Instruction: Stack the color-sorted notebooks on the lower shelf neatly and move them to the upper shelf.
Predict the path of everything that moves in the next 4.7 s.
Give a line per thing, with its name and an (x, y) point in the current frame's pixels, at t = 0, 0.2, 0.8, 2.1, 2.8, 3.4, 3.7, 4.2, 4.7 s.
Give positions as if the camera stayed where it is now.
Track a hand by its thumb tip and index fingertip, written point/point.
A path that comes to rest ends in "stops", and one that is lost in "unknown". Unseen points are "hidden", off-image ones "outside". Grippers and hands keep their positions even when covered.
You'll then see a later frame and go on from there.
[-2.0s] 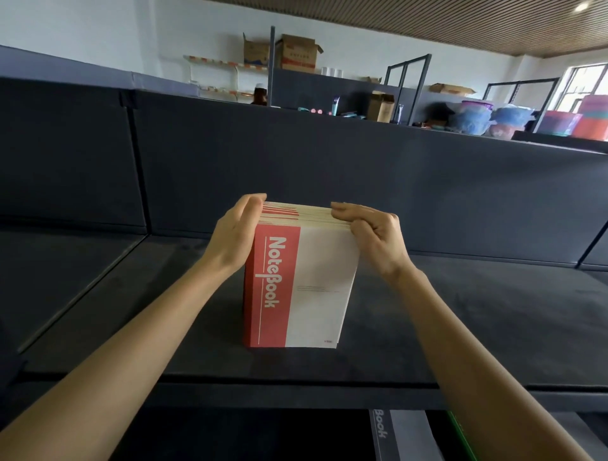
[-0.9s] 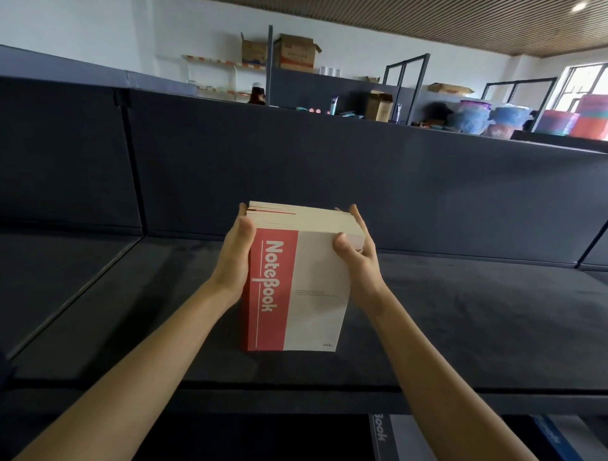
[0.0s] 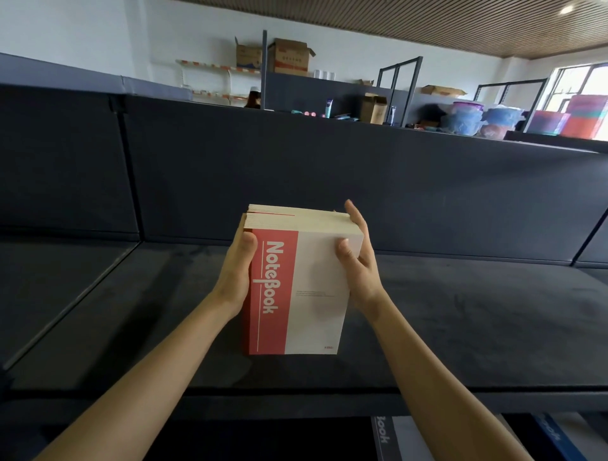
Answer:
stack of red notebooks: (299, 284) (299, 285) (299, 284) (243, 265) (205, 298) (211, 301) stops
left hand: (264, 243)/(274, 222) (262, 242)/(259, 212) (264, 232)/(260, 209) (202, 233)/(226, 252) (160, 269)/(172, 290) (167, 271)/(173, 294) (166, 273)/(176, 297) (134, 275)/(162, 292) (132, 277)/(161, 294)
right hand: (330, 239)/(338, 205) (329, 234)/(334, 217) (327, 236)/(334, 218) (257, 263)/(259, 263) (206, 286)/(210, 294) (213, 291)/(219, 297) (214, 289)/(226, 301) (266, 274)/(225, 300) (268, 273)/(227, 300)

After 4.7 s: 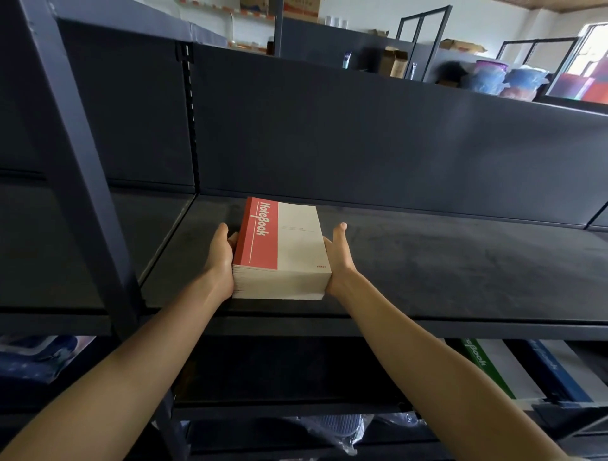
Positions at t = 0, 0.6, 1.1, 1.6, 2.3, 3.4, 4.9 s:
stack of red notebooks: (282, 246) (281, 246) (267, 247) stops
stack of gray notebooks: (427, 378) (427, 378) (427, 378) (427, 378) (434, 367) (421, 386) (539, 246)
left hand: (226, 221)/(255, 237) (247, 209)/(255, 221) (427, 256)/(404, 238) (491, 402)/(469, 390) (421, 390)/(388, 377) (411, 401)/(395, 407) (568, 236)/(547, 209)
right hand: (339, 223)/(301, 245) (337, 223)/(312, 242) (410, 282)/(409, 250) (487, 409)/(474, 365) (456, 387)/(468, 392) (449, 403)/(440, 414) (559, 298)/(554, 258)

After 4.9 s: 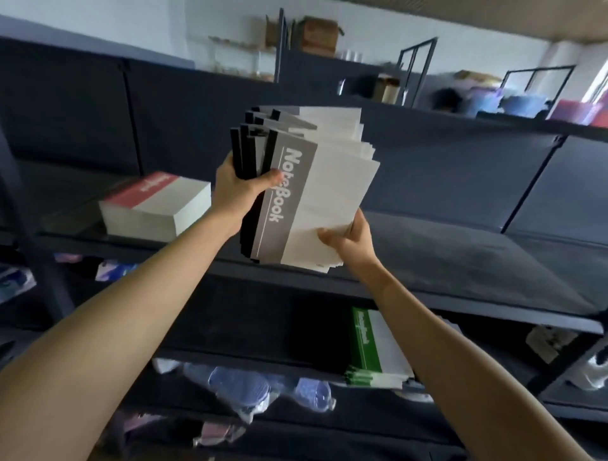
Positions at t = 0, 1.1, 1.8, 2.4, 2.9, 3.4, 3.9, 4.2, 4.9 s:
stack of gray notebooks: (304, 195) (278, 204) (277, 204) (279, 205) (274, 213) (266, 224) stops
left hand: (282, 174)/(264, 153) (262, 144)/(269, 142) (237, 140)/(252, 143) (261, 184)/(263, 186) (269, 193)/(263, 201) (261, 210)/(257, 211) (261, 211)/(253, 215) (255, 211)/(247, 216) (243, 214)/(247, 215)
right hand: (316, 236)/(331, 210) (311, 152)/(300, 150) (315, 152)/(322, 160) (283, 217)/(292, 212) (281, 200)/(295, 215) (271, 212)/(292, 225) (268, 213)/(288, 225) (276, 212)/(285, 225) (286, 220)/(284, 225)

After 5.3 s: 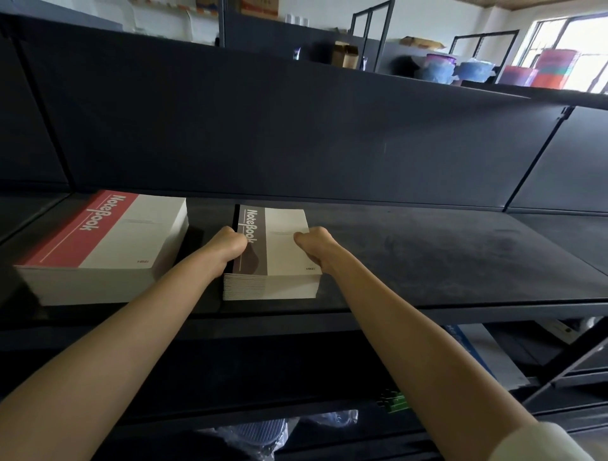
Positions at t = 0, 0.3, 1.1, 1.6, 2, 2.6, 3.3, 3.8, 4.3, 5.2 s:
stack of green notebooks: (396, 402) (396, 402) (396, 402) (396, 402) (396, 402) (407, 360) (428, 412) outside (507, 378) (454, 205)
left hand: (244, 238)/(242, 236) (296, 215)/(286, 209) (481, 337)/(451, 313) (435, 401)/(415, 381) (393, 391)/(372, 377) (386, 374)/(370, 384) (422, 430)/(403, 427) outside (506, 452)/(471, 404) (437, 221)/(413, 188)
right hand: (299, 239)/(296, 245) (319, 236)/(328, 229) (479, 344)/(472, 317) (463, 413)/(455, 394) (425, 409)/(431, 416) (409, 378)/(414, 392) (478, 430)/(459, 446) outside (530, 442)/(503, 401) (449, 252)/(452, 231)

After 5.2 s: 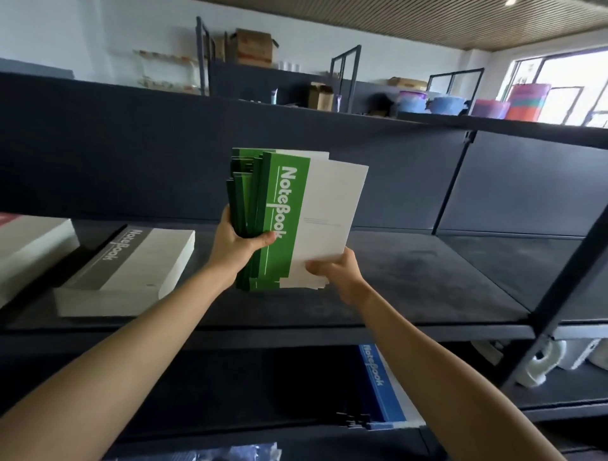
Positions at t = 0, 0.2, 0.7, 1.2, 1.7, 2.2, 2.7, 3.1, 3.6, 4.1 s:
stack of green notebooks: (297, 221) (300, 231) (298, 235) (286, 240) (289, 242) (287, 241) (287, 240) (289, 240) (289, 241) (267, 239)
left hand: (276, 236)/(252, 204) (276, 250)/(257, 217) (278, 238)/(256, 210) (248, 181)/(244, 178) (251, 179)/(255, 166) (233, 180)/(274, 193) (236, 191)/(245, 180) (247, 202)/(265, 207) (263, 234)/(256, 237) (227, 221)/(228, 238)
right hand: (306, 268)/(313, 247) (304, 279)/(310, 259) (301, 267)/(312, 246) (328, 195)/(322, 190) (325, 186)/(310, 175) (342, 178)/(318, 182) (319, 184)/(327, 178) (300, 219)/(305, 209) (295, 273)/(301, 250) (277, 247)/(285, 252)

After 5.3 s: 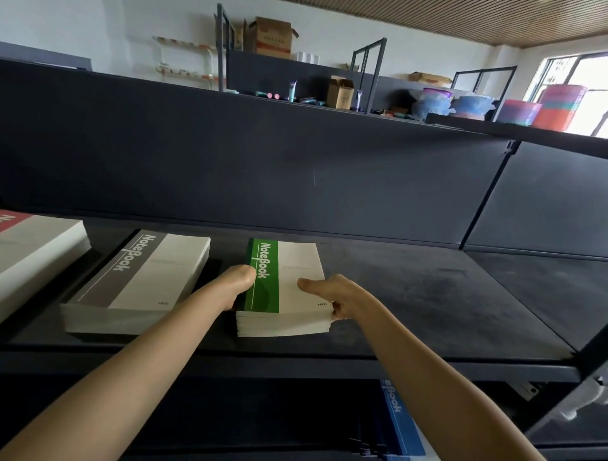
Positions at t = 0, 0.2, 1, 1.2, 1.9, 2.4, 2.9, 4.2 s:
stack of blue notebooks: (397, 423) (397, 423) (397, 423) (397, 423) (397, 423) (397, 423) (404, 406) (403, 427)
left hand: (247, 271)/(260, 282) (245, 272)/(259, 283) (284, 256)/(264, 247) (349, 292)/(320, 278) outside/(403, 453) outside (379, 434)/(340, 414) (390, 417)/(344, 417)
right hand: (297, 286)/(308, 294) (295, 287)/(306, 295) (318, 277)/(332, 285) (354, 301)/(367, 290) outside/(455, 446) outside/(449, 460) (421, 433)/(421, 435) (421, 460)/outside

